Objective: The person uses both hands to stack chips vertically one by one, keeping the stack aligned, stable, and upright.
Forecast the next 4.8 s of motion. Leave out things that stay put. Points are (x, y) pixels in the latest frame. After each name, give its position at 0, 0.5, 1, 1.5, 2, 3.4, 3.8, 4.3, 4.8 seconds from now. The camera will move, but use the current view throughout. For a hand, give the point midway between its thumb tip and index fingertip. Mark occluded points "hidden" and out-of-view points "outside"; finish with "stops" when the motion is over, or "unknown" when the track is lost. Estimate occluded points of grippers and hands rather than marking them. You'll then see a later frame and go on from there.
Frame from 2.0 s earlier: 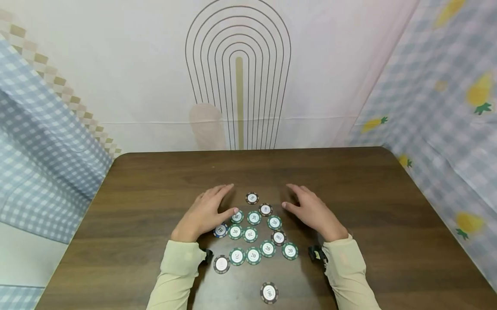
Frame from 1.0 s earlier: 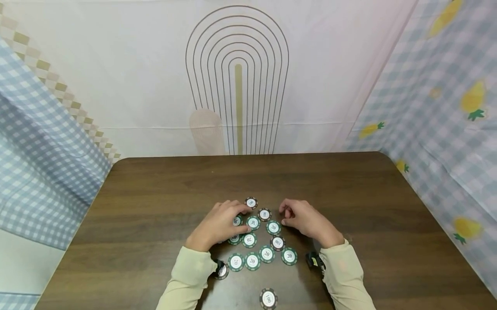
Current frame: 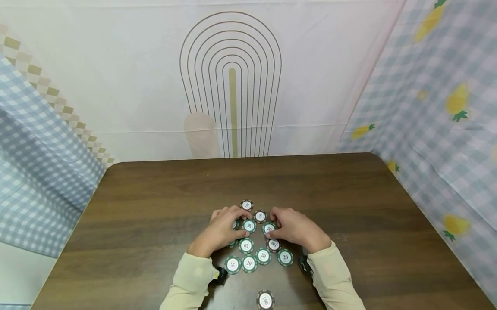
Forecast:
green poker chip: (269, 229) (269, 229) (268, 230) (271, 228) (261, 228) (249, 226) stops
right hand: (270, 230) (269, 228) (270, 231) (274, 231) (263, 227) (250, 225) (249, 225) (256, 216) (262, 214)

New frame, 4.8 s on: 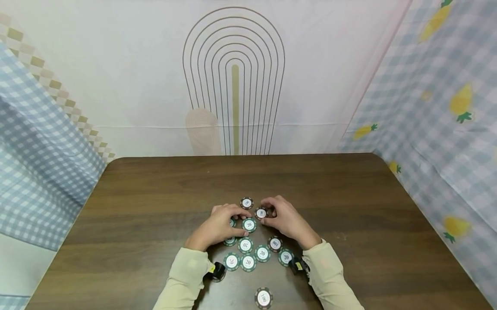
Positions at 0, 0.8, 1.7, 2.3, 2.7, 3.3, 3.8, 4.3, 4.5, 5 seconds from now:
brown poker chip: (261, 213) (261, 213) (263, 218) (265, 214) (260, 218) (253, 223) (251, 224) stops
right hand: (262, 212) (261, 213) (263, 218) (263, 215) (259, 218) (250, 222) (249, 222) (248, 222) (249, 222) (253, 225)

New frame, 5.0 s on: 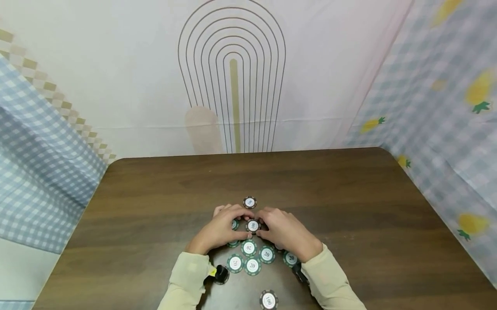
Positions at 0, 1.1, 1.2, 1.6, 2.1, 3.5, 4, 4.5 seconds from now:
green poker chip: (290, 258) (290, 258) (290, 258) (291, 257) (291, 257) (287, 254) (279, 245) (270, 234)
right hand: (257, 226) (283, 239) (285, 244) (289, 256) (289, 259) (289, 255) (281, 246) (273, 236)

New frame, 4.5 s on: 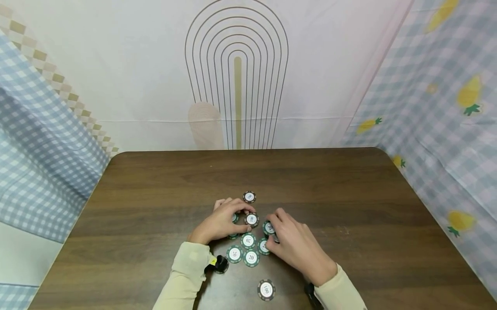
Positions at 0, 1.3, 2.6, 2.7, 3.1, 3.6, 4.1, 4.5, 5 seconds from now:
green poker chip: (269, 227) (255, 217) (250, 217) stops
right hand: (272, 229) (257, 218) (251, 217) (251, 217) (255, 217) (261, 212) (258, 200) (253, 197) (251, 196)

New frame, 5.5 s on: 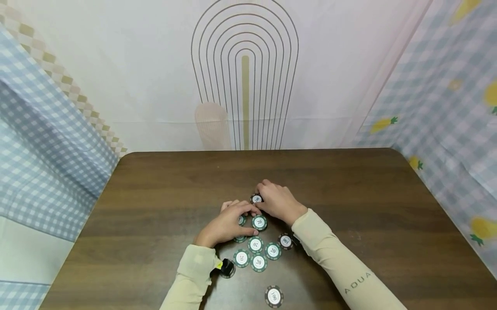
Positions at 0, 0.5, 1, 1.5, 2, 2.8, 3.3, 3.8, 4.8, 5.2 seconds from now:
brown poker chip: (257, 199) (261, 198) (263, 199) (265, 206) (262, 215) (259, 220) stops
right hand: (258, 199) (262, 198) (263, 199) (265, 207) (262, 216) (260, 220) (258, 220) (263, 218) (286, 237) (285, 239)

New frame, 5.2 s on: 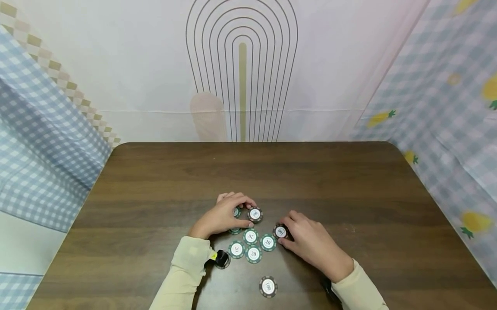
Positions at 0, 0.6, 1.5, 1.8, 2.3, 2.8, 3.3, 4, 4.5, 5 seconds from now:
brown poker chip: (280, 232) (282, 231) (273, 222) (269, 219) (262, 214) (256, 214) stops
right hand: (281, 232) (285, 232) (275, 223) (271, 220) (263, 215) (257, 214) (258, 214) (256, 214) (257, 213) (261, 215)

